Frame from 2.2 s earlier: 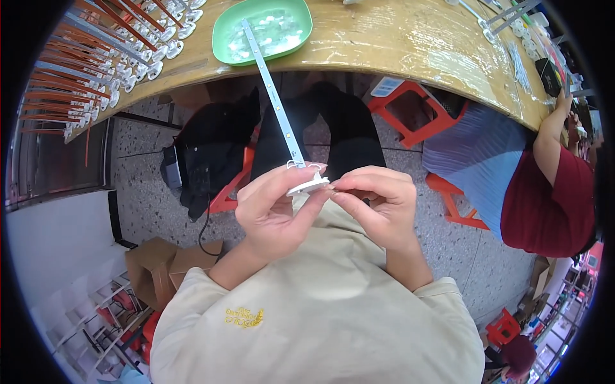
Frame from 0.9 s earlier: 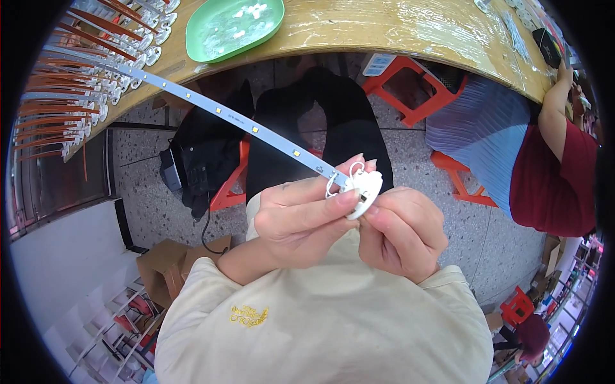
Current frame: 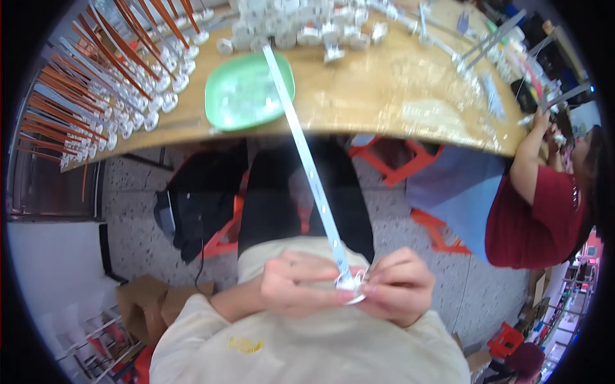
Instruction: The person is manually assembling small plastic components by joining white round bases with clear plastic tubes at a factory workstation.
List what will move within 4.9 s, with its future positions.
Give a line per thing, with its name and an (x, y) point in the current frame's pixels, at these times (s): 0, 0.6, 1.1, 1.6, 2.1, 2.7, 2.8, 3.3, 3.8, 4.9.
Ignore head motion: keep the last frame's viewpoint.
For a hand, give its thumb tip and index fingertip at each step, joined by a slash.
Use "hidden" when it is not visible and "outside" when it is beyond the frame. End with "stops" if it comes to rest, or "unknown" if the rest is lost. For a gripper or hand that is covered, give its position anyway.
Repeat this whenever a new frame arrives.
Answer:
LED strip on white round base: (310, 171) outside hidden hidden hidden hidden hidden hidden hidden hidden
LED strip on white round base: (490, 44) (490, 44) (490, 44) (488, 47) (315, 115) (200, 186) (199, 182) (210, 189) (232, 195) (224, 195)
small clear plastic tab: hidden hidden hidden hidden hidden hidden hidden (309, 172) (308, 256) (302, 250)
left hand: (338, 295)/(348, 292) (314, 263)/(315, 224) (322, 257)/(327, 231) (331, 252)/(338, 236) (327, 261)/(347, 254) (274, 262)/(273, 257) (269, 259)/(270, 254) (264, 258)/(266, 245) (304, 265)/(282, 242) (300, 248)/(271, 203)
right hand: (350, 290)/(359, 286) (371, 14)/(375, 10) (409, 5)/(406, 7) (469, 72)/(473, 78) (322, 228)/(327, 222) (271, 104)/(277, 100) (269, 104)/(275, 101) (317, 169)/(317, 162) (314, 260)/(317, 255) (313, 253)/(316, 250)

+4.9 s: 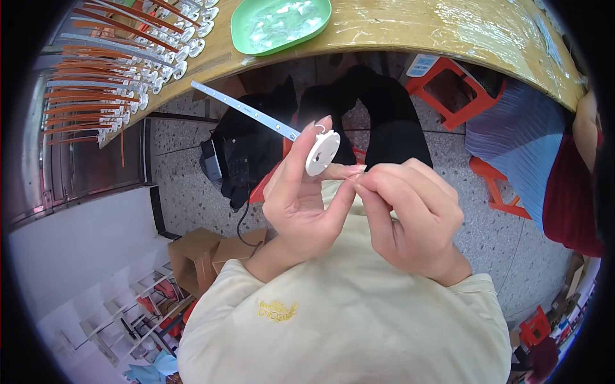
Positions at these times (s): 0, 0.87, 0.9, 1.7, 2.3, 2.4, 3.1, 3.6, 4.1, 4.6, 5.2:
LED strip on white round base: (256, 115) (280, 104) (283, 104) (238, 99) (192, 80) (215, 73) hidden hidden hidden hidden hidden
LED strip on white round base: hidden hidden hidden hidden hidden hidden hidden hidden hidden (360, 28) (248, 110)
small clear plastic tab: (354, 179) (366, 154) (366, 155) hidden hidden hidden hidden hidden hidden hidden hidden
left hand: (352, 179)/(313, 120) (371, 184)/(347, 113) (372, 182)/(350, 114) (365, 183)/(337, 133) (352, 171)/(336, 128) (348, 171)/(338, 130) (339, 165)/(326, 137) (349, 151)/(344, 139) (362, 151)/(358, 137) (391, 205)/(411, 195) (336, 187)/(296, 149)
right hand: (367, 182)/(371, 177) (382, 160)/(384, 151) (382, 162)/(384, 152) (382, 181)/(392, 159) (343, 163)/(337, 126) (332, 163)/(316, 132) unknown

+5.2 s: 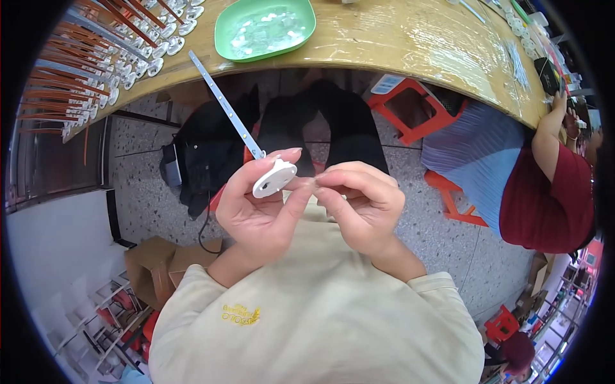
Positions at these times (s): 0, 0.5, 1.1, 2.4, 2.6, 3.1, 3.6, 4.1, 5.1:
LED strip on white round base: (232, 115) (237, 114) (246, 109) (248, 115) (248, 124) (270, 112) (252, 90) outside hidden
small clear plastic tab: (313, 183) (328, 180) (348, 184) (328, 188) (327, 185) hidden hidden hidden hidden
left hand: (306, 197)/(273, 158) (316, 189)/(294, 153) (302, 185)/(303, 150) (302, 198)/(303, 139) (303, 189)/(306, 138) (310, 200)/(321, 165) (317, 212)/(329, 200) (320, 191)/(309, 153) (291, 137)/(290, 138)
right hand: (316, 193)/(319, 178) (331, 188)/(334, 176) (351, 186)/(358, 181) (335, 186)/(345, 186) (338, 185)/(346, 184) (324, 202)/(334, 193) (350, 187)/(355, 161) (382, 2)/(381, 28) outside/(469, 6)

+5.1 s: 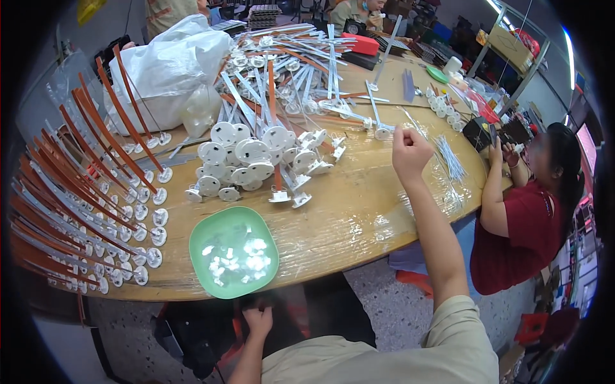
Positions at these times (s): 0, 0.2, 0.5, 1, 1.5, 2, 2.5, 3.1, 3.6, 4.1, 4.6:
LED strip on white round base: (374, 108) (374, 108) (374, 108) (399, 186) (347, 289) (259, 333) (216, 336) (172, 351) (178, 349) (169, 349) (162, 356)
small clear plastic tab: hidden hidden hidden hidden hidden hidden hidden hidden (247, 248) (260, 367) (243, 371)
left hand: (269, 302)/(268, 303) (265, 301)/(265, 302) (264, 299)/(262, 300) (290, 310)/(288, 310) (362, 351)/(374, 334) (321, 379)/(330, 370) outside/(286, 383) outside/(247, 377) (270, 382)/(250, 374) (258, 367)/(228, 364) (240, 372)/(210, 372)
right hand: (396, 129)/(397, 138) (406, 134)/(405, 143) (379, 140)/(386, 127) (399, 205)/(403, 194) (373, 346)/(380, 338) outside outside (243, 244)/(242, 235) (248, 247)/(243, 239) (272, 360)/(265, 361) (246, 286)/(240, 273)

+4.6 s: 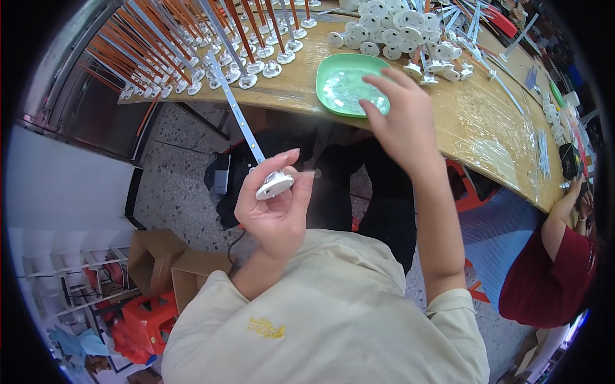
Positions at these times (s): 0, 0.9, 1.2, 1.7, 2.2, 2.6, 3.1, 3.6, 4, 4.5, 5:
LED strip on white round base: (240, 119) (272, 135) (274, 174) (266, 202) (268, 206) (258, 207) (269, 204) (280, 167) (313, 175) (323, 172) (323, 176)
small clear plastic tab: (314, 174) (348, 202) (349, 238) (344, 233) (342, 236) (344, 234) hidden hidden hidden hidden hidden
left hand: (308, 179)/(282, 154) (337, 217)/(315, 176) (317, 235)/(315, 179) (328, 247)/(327, 195) (331, 261)/(326, 196) (341, 255)/(335, 204) (341, 256)/(340, 208) (321, 256)/(324, 225) (296, 273)/(314, 226) (283, 272)/(320, 231) (267, 278)/(312, 245)
right hand: (366, 100)/(369, 86) (361, 203)/(363, 200) (351, 236)/(362, 233) (347, 233)/(359, 232) (348, 232)/(356, 228) (356, 255)/(361, 229) (351, 252)/(358, 232) (353, 250)/(374, 238) (367, 238)/(380, 231) (366, 233)/(377, 226) (363, 238)/(374, 231)

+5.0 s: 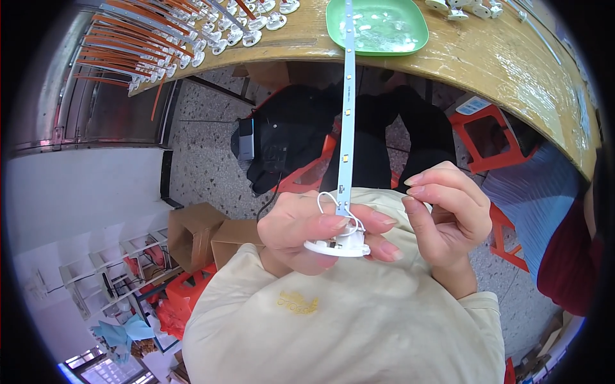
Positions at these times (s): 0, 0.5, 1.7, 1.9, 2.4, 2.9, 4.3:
LED strip on white round base: (347, 123) (301, 88) (404, 179) (404, 178) (403, 189) (409, 160) hidden
left hand: (287, 252)/(340, 210) (275, 207)/(274, 162) (379, 207)/(359, 136) (394, 202)/(378, 136) (395, 224)/(384, 150) (393, 202)/(385, 150) (380, 133)/(377, 119)
right hand: (403, 199)/(415, 190) (390, 200)/(402, 199) (404, 225)/(428, 225) (405, 220)/(429, 220) (412, 217)/(430, 218) (416, 196)/(425, 201) unknown

